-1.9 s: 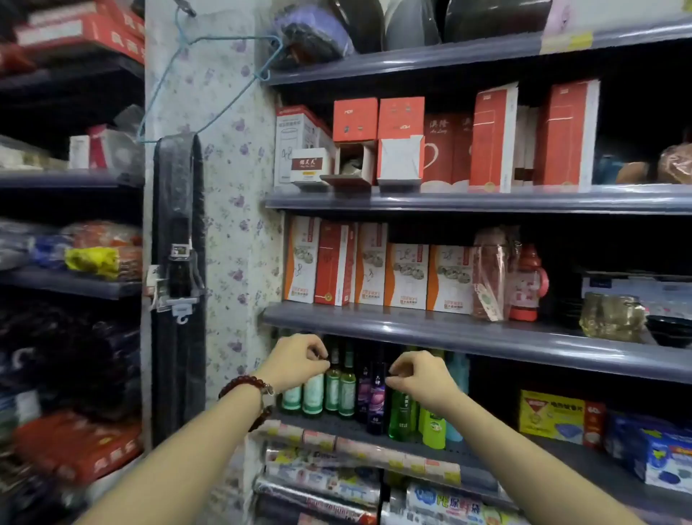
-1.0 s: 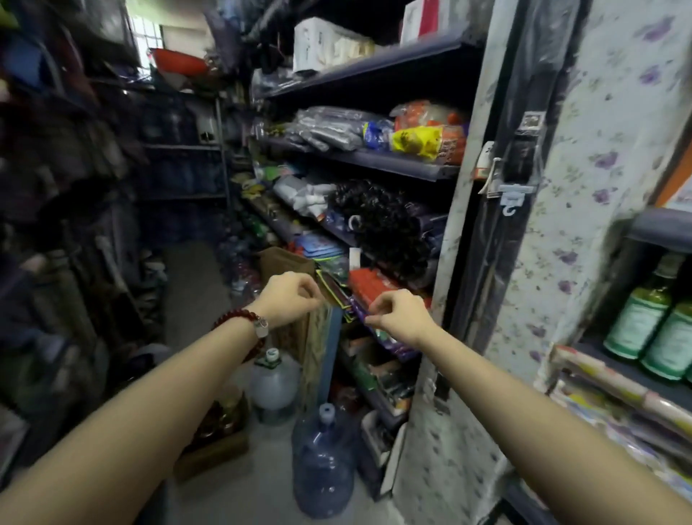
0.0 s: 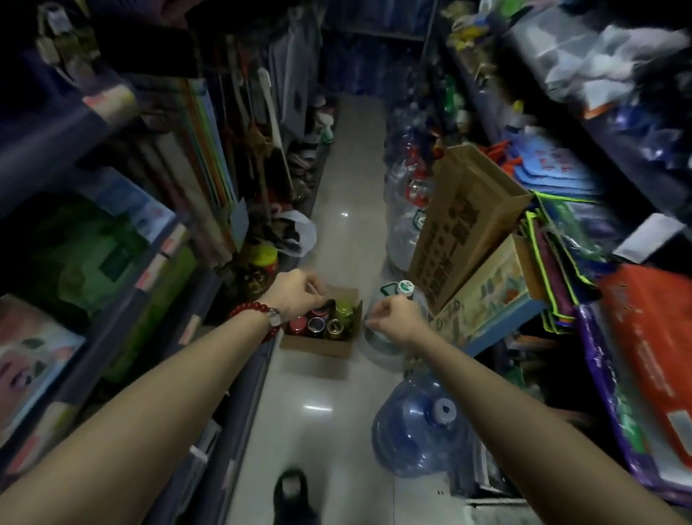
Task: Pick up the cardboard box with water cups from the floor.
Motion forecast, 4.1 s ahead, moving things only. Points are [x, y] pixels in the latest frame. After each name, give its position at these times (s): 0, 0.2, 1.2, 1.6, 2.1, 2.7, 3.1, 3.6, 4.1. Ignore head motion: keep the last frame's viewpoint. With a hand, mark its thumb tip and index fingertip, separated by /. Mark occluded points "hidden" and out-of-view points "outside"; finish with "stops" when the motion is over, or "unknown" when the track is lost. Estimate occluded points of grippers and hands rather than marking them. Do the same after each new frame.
open cardboard box: [321, 326] [321, 326] [321, 326] [321, 326] [321, 326] [320, 328] [316, 313] [321, 291] [354, 326]
clear glass cup with silver lid: hidden [300, 308] [300, 308] [300, 308] [299, 308] [298, 310] [293, 292] [300, 260] [345, 278]
black thermos: [316, 325] [316, 325] [316, 325] [316, 325] [316, 325] [313, 325] [310, 307] [313, 281] [344, 311]
clear leaf-print bottle with black lid: [320, 310] [320, 310] [320, 310] [320, 310] [320, 309] [320, 310] [316, 291] [325, 265] [371, 297]
gold thermos: [335, 328] [335, 328] [335, 328] [335, 328] [335, 328] [331, 322] [330, 305] [338, 283] [371, 330]
red thermos cup: [298, 324] [298, 324] [298, 324] [298, 324] [298, 323] [294, 325] [288, 308] [289, 276] [323, 292]
green plastic bottle: [344, 311] [344, 311] [344, 311] [344, 311] [345, 310] [344, 310] [344, 291] [359, 273] [404, 328]
left hand: [326, 299]/[323, 296] [319, 261]/[315, 260] [306, 262]/[304, 263] [299, 291]/[289, 294] [296, 310]/[292, 302] [285, 308]/[282, 307] [278, 289]/[273, 286] [281, 254]/[280, 250] [324, 266]/[323, 266]
right hand: [365, 323]/[370, 320] [350, 291]/[355, 292] [347, 281]/[351, 280] [345, 308]/[358, 303] [352, 315]/[358, 312] [356, 315]/[359, 310] [358, 296]/[359, 292] [373, 280]/[377, 273] [417, 347]/[423, 339]

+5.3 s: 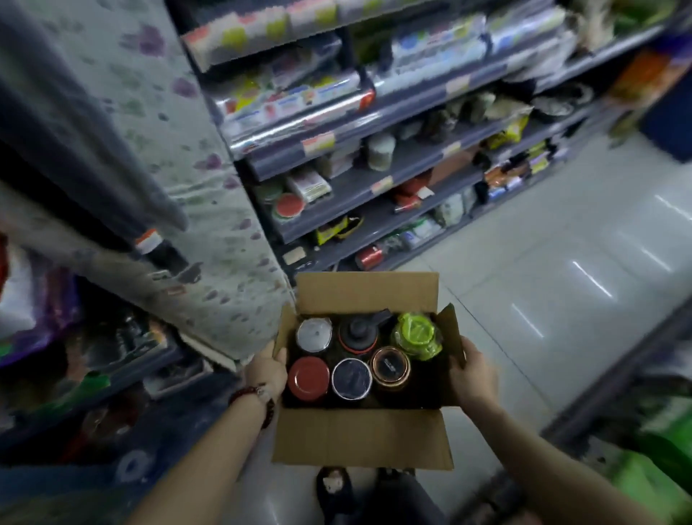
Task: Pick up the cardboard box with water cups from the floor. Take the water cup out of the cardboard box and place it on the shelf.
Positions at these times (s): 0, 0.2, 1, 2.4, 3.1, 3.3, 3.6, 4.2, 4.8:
open cardboard box: [365, 369] [424, 348] [541, 255] [465, 273] [419, 399] [412, 407] stops
clear glass cup with silver lid: [315, 336] [384, 305] [511, 220] [434, 298] [420, 443] [417, 447] [417, 441] stops
black thermos: [351, 379] [409, 354] [529, 256] [471, 282] [430, 402] [424, 408] [421, 405] [422, 399] [424, 398]
clear leaf-print bottle with black lid: [359, 333] [424, 315] [539, 237] [433, 276] [398, 415] [395, 422] [394, 416] stops
gold thermos: [390, 368] [449, 353] [566, 257] [470, 254] [412, 382] [405, 392] [405, 391] [408, 378] [409, 378]
red thermos cup: [308, 379] [369, 342] [493, 247] [462, 312] [444, 432] [439, 434] [435, 427] [437, 421] [436, 419]
green plastic bottle: [416, 336] [481, 329] [595, 244] [450, 235] [385, 375] [379, 387] stops
left hand: [282, 347]/[277, 336] [350, 308]/[348, 303] [482, 221]/[473, 219] [441, 320]/[426, 325] [443, 459]/[434, 473] [439, 460]/[431, 472] [437, 453]/[429, 463] [440, 448]/[437, 461] [424, 435]/[416, 442]
right hand: [455, 358]/[450, 338] [513, 361]/[509, 341] [619, 266]/[616, 257] [468, 223]/[455, 222] [386, 347]/[375, 354] [379, 360]/[368, 367] [379, 361]/[369, 368] [384, 365]/[370, 367] [429, 398]/[409, 398]

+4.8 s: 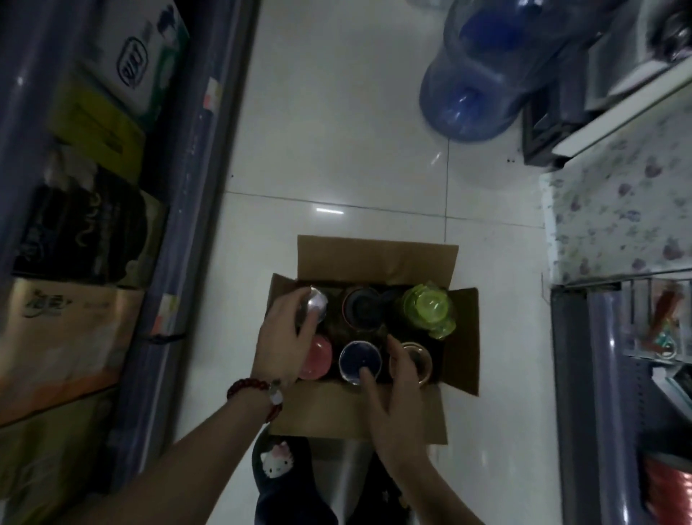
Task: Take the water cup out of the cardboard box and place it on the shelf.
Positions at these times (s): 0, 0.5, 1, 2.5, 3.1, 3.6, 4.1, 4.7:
left hand: [317, 306]/[316, 287] [324, 315]/[313, 279] [329, 324]/[302, 274] unknown
right hand: [361, 368]/[385, 333] [330, 385]/[373, 341] [331, 377]/[376, 332] unknown

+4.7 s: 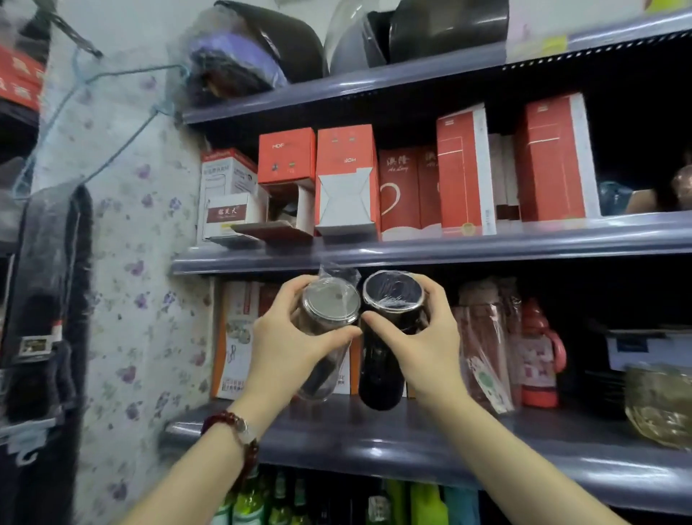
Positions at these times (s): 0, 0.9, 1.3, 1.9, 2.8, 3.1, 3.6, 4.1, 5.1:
clear glass cup with silver lid: [324, 338] [339, 357] [330, 355] [324, 352] [317, 329] stops
black thermos: [386, 344] [382, 359] [370, 359] [365, 352] [355, 329] stops
left hand: [362, 336]/[331, 283] [349, 310]/[339, 298] [346, 307]/[328, 296] [331, 314]/[314, 296] outside unknown
right hand: [363, 318]/[399, 279] [359, 306]/[377, 294] [348, 302]/[369, 292] [353, 321]/[373, 307] outside unknown

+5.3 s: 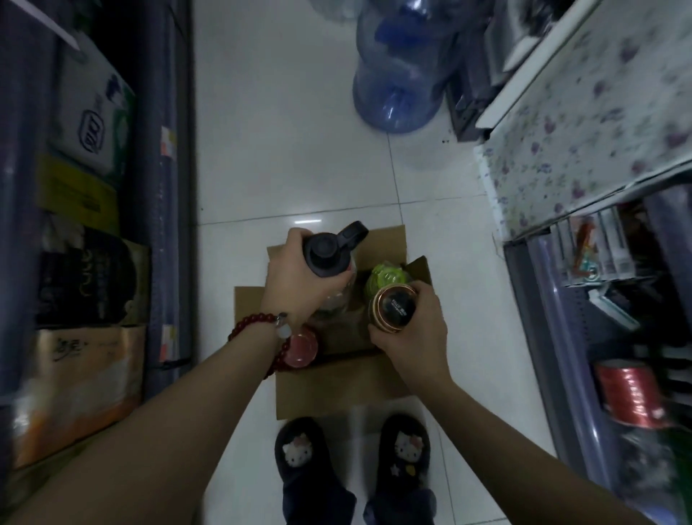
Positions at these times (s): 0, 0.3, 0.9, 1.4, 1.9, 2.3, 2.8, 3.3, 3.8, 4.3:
clear leaf-print bottle with black lid: [331, 268] [349, 204] hidden hidden hidden hidden hidden hidden hidden hidden
gold thermos: [394, 308] [470, 239] hidden hidden hidden hidden hidden hidden hidden hidden
left hand: [357, 270]/[324, 239] [418, 138]/[355, 75] unknown
right hand: [370, 331]/[403, 283] [445, 244]/[519, 156] unknown

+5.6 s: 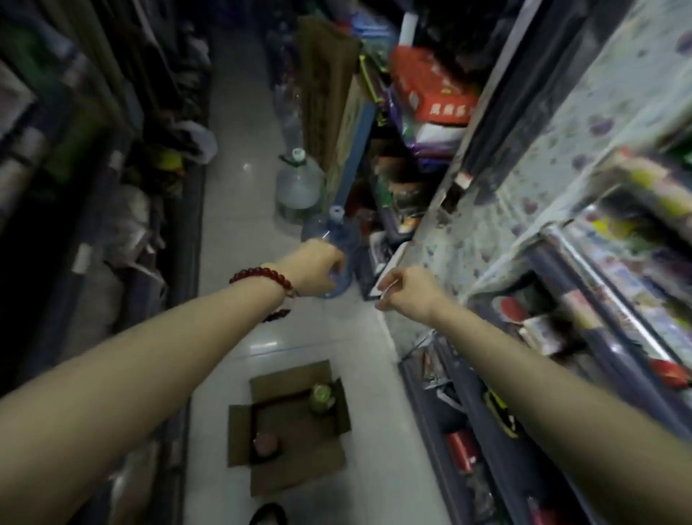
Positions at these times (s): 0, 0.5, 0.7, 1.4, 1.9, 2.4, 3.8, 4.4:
red thermos cup: [266, 444] [266, 444] [266, 444] [269, 437] [276, 398] [319, 321] hidden hidden
green plastic bottle: [321, 398] [321, 398] [321, 398] [317, 398] [318, 387] [361, 320] hidden hidden
left hand: [334, 277]/[334, 273] [262, 406]/[263, 406] [268, 422]/[265, 415] [282, 443]/[260, 422] [292, 407]/[270, 385] [336, 328]/[312, 283] unknown
right hand: [375, 308]/[380, 296] [303, 402]/[309, 390] [308, 411]/[317, 391] [311, 406]/[325, 383] [314, 393]/[327, 380] [353, 316]/[376, 305] unknown

